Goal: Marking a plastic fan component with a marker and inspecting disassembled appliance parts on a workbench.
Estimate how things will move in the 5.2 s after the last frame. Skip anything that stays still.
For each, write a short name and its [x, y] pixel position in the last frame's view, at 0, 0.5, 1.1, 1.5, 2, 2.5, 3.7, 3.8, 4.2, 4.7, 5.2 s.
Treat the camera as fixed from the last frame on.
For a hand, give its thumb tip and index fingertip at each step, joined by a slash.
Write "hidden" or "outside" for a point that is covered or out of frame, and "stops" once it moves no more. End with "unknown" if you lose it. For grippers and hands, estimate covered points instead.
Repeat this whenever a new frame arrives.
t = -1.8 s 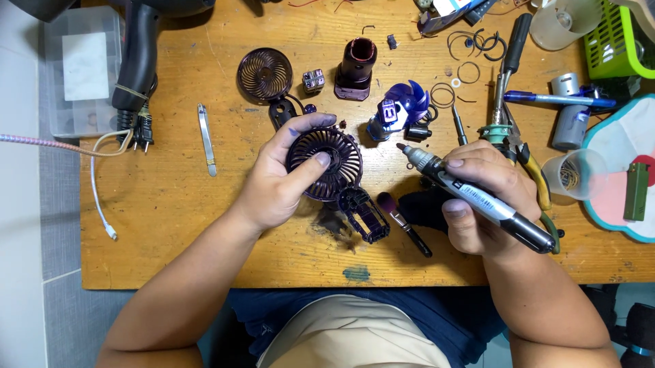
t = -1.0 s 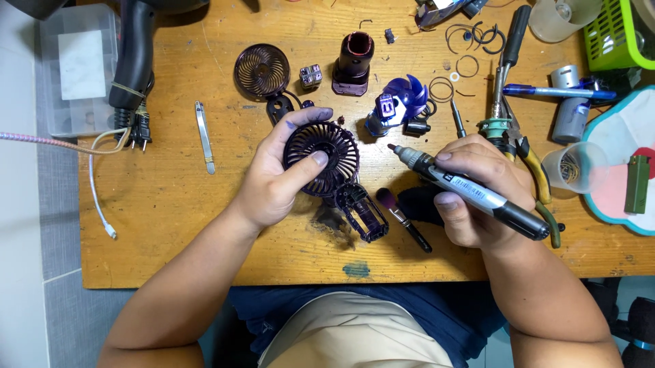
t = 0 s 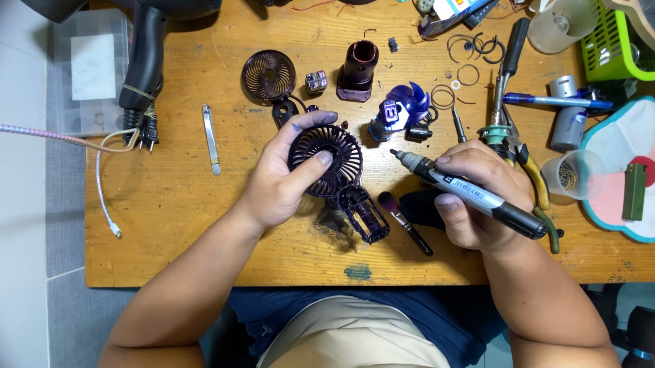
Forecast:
black and grey marker: [469, 193] [470, 193] [470, 193] [471, 191] [471, 193] [465, 195] [425, 228] [426, 225] [429, 225] [425, 231] [436, 219]
left hand: [328, 156]/[330, 119] [327, 156]/[332, 116] [327, 157]/[334, 119] [327, 160]/[335, 121] [328, 161]/[336, 121] [329, 164]/[334, 118] [330, 159]/[337, 131] [330, 160]/[336, 133] [332, 161]/[337, 133] [329, 159]/[340, 135] [320, 148]/[348, 133]
right hand: [444, 196]/[442, 162] [443, 197]/[440, 164] [444, 196]/[440, 161] [445, 195]/[441, 161] [446, 195]/[444, 163] [440, 197]/[438, 165] [389, 238]/[391, 203] [390, 235]/[394, 199] [394, 232]/[398, 198] [392, 238]/[394, 203] [404, 224]/[405, 191]

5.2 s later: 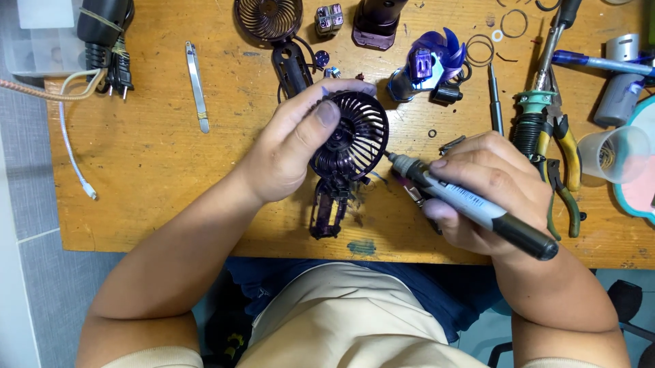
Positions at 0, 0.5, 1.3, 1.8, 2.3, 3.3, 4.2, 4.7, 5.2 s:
dark purple fan housing with grille and handle frame: [343, 153] [342, 157] [337, 156] [337, 153] [334, 156] [336, 149] [333, 147] [331, 157] [329, 153]
black and grey marker: [471, 204] [459, 217] [470, 207] [478, 213] [475, 216] [485, 210] [490, 204] [494, 213] [500, 212]
left hand: [335, 108]/[369, 90] [333, 107]/[372, 95] [322, 93]/[365, 86] [319, 113]/[370, 85] [326, 108]/[377, 89] [321, 111]/[379, 80] [322, 115]/[379, 89] [320, 125]/[372, 96] [299, 118]/[367, 86]
right hand: [430, 208]/[434, 168] [417, 226]/[422, 186] [426, 213]/[432, 172] [433, 217]/[437, 173] [434, 222]/[436, 177] [442, 213]/[439, 171] [446, 208]/[447, 167] [451, 217]/[452, 172] [460, 216]/[456, 175]

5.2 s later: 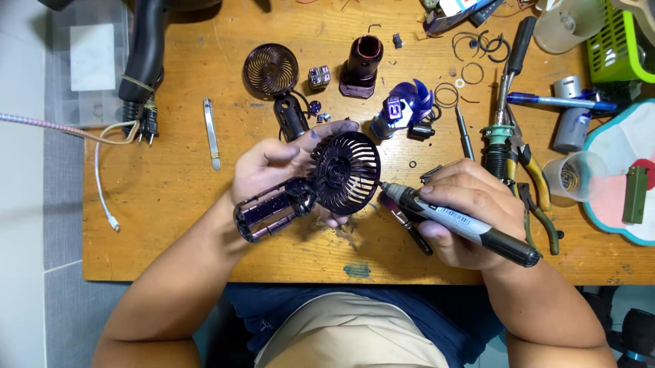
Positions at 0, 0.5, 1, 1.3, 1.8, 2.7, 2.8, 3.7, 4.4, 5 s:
dark purple fan housing with grille and handle frame: [321, 182] [322, 171] [320, 167] [323, 162] [323, 151] [330, 147] [332, 147] [333, 145] [340, 148] [343, 150]
black and grey marker: [461, 223] [460, 224] [460, 224] [458, 223] [457, 223] [458, 231] [461, 221] [462, 224] [459, 227] [455, 236]
left hand: [295, 154]/[351, 127] [327, 224]/[351, 123] [326, 214]/[353, 182] [316, 206]/[352, 187] [310, 197]/[350, 182] [309, 188]/[347, 157] [309, 187]/[350, 156] [305, 177]/[343, 176] [305, 161]/[345, 165] [308, 160]/[348, 167]
right hand: [428, 228]/[424, 194] [428, 229]/[424, 198] [429, 227]/[424, 197] [423, 225]/[422, 195] [426, 228]/[424, 195] [423, 238]/[421, 202] [426, 225]/[427, 191] [426, 228]/[429, 191] [424, 232]/[425, 196] [418, 243]/[419, 206]

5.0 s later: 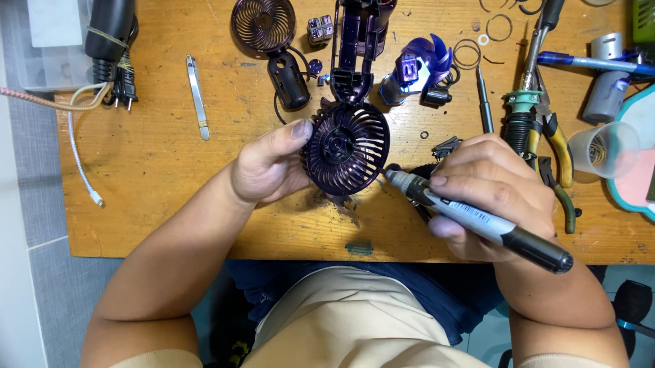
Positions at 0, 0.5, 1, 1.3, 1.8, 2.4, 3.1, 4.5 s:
dark purple fan housing with grille and handle frame: [348, 117] [353, 120] [354, 136] [358, 144] [358, 146] [360, 150] [361, 155] [357, 126]
black and grey marker: [477, 219] [483, 209] [479, 217] [477, 219] [482, 218] [485, 217] [475, 216] [474, 191]
left hand: [307, 129]/[353, 137] [308, 129]/[351, 143] [314, 130]/[357, 141] [319, 138]/[356, 162] [320, 139]/[363, 159] [324, 142]/[354, 179] [328, 152]/[357, 181] [358, 167]/[332, 117]
right hand: [433, 226]/[435, 184] [440, 211]/[446, 169] [436, 220]/[440, 179] [434, 227]/[437, 182] [439, 223]/[441, 179] [443, 219]/[444, 178] [436, 223]/[440, 179] [436, 195]/[450, 156]

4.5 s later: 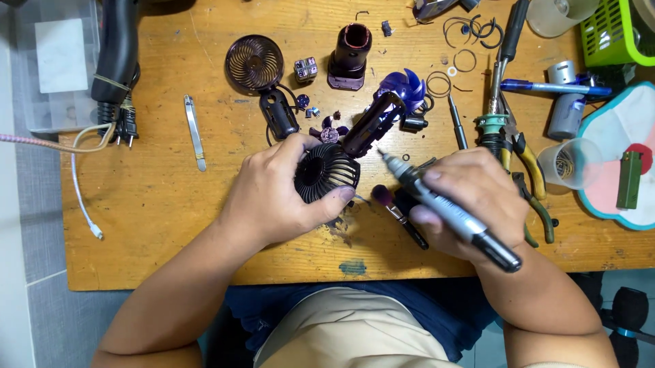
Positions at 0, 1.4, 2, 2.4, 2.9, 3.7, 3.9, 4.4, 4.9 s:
black and grey marker: [449, 210] [465, 201] [437, 216] [428, 220] [415, 221] [420, 220] [421, 218] [442, 215] [440, 216]
left hand: [346, 192]/[320, 147] [346, 204]/[321, 152] [346, 201]/[323, 148] [347, 198]/[322, 146] [350, 197]/[324, 144] [360, 211]/[332, 134] [359, 210]/[332, 136] [359, 210]/[330, 139] [361, 207]/[326, 133]
right hand: [417, 215]/[426, 179] [431, 202]/[443, 163] [403, 219]/[415, 183] [392, 227]/[403, 190] [382, 227]/[394, 191] [387, 224]/[400, 188] [388, 223]/[400, 188] [408, 215]/[422, 181] [403, 215]/[418, 182]

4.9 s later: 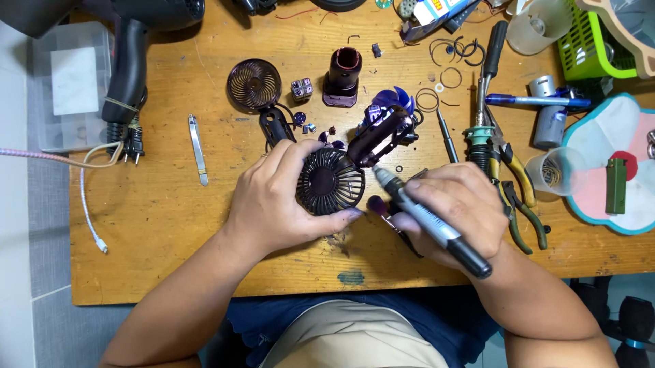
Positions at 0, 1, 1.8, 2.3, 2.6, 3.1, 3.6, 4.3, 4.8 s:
dark purple fan housing with grille and handle frame: [347, 166] [347, 166] [345, 167] [344, 168] [342, 171] [339, 171] [338, 171] [338, 169] [332, 169]
black and grey marker: [430, 220] [441, 217] [444, 213] [475, 199] [479, 201] [474, 209] [488, 200] [485, 215] [480, 216]
left hand: [356, 214]/[322, 145] [359, 214]/[316, 143] [362, 214]/[314, 145] [357, 215]/[313, 145] [351, 215]/[313, 145] [349, 216]/[311, 144] [342, 214]/[311, 146] [328, 213]/[329, 137] [320, 209]/[319, 136]
right hand: [395, 220]/[409, 189] [405, 218]/[415, 185] [410, 214]/[424, 180] [440, 196]/[455, 161] [444, 196]/[455, 166] [438, 207]/[446, 175] [454, 192]/[464, 162] [450, 211]/[452, 177] [445, 215]/[447, 179]

